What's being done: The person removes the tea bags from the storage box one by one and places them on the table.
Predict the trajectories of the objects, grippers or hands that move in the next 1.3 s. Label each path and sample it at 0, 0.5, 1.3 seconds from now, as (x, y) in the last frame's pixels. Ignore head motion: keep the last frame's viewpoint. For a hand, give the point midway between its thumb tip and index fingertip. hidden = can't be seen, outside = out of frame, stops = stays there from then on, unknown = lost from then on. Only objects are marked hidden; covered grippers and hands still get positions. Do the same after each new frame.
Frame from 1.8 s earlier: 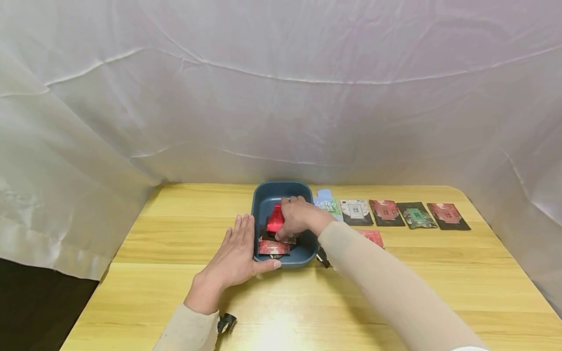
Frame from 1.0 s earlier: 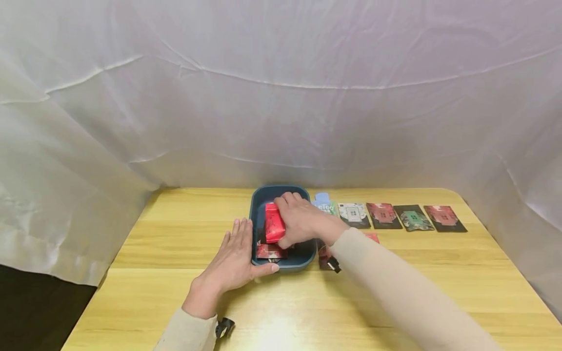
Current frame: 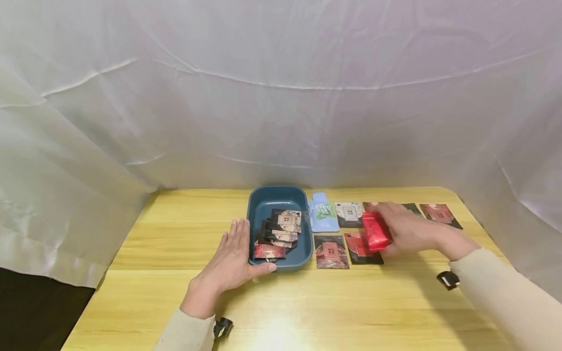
shiny red tea packet: (376, 231) (393, 244) (390, 245)
right hand: (376, 231) (397, 244) (381, 231)

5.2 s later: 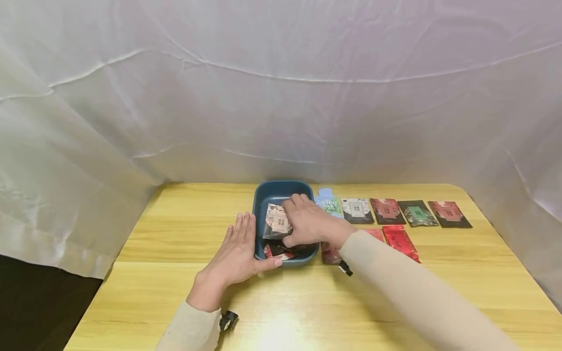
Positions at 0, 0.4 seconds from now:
beige and black tea bag: (278, 221) (290, 221)
right hand: (286, 224) (298, 222)

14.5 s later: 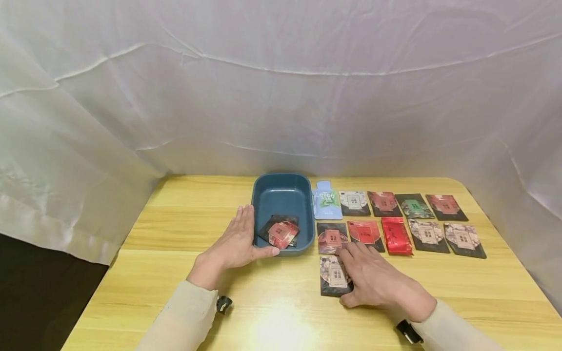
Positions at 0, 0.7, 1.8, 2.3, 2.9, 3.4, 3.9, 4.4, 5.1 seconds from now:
red and black tea bag: (281, 232) (281, 232) (275, 234) (275, 229) (275, 229) (276, 225) (293, 212) (325, 220) (366, 258)
right hand: (339, 275) (336, 263) (278, 231) (282, 227) (281, 230) (284, 223) (298, 211) (329, 220) (370, 257)

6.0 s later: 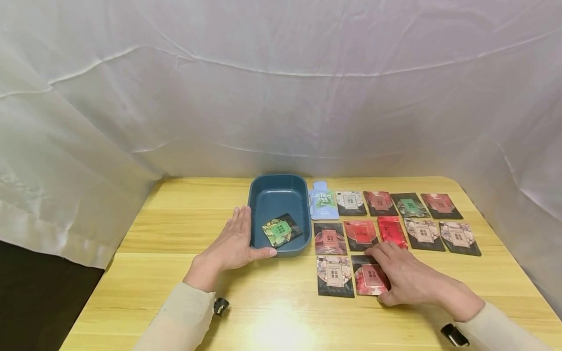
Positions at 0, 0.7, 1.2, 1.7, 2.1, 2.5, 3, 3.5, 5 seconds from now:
red and black tea bag: (370, 276) (372, 264) stops
green and black tea bag: (281, 230) (281, 230) (281, 230) (269, 232) (265, 231) (264, 232) (263, 231) (262, 223) (391, 265)
right hand: (373, 274) (345, 242) (292, 224) (279, 229) (274, 226) (273, 228) (276, 230) (273, 223) (384, 260)

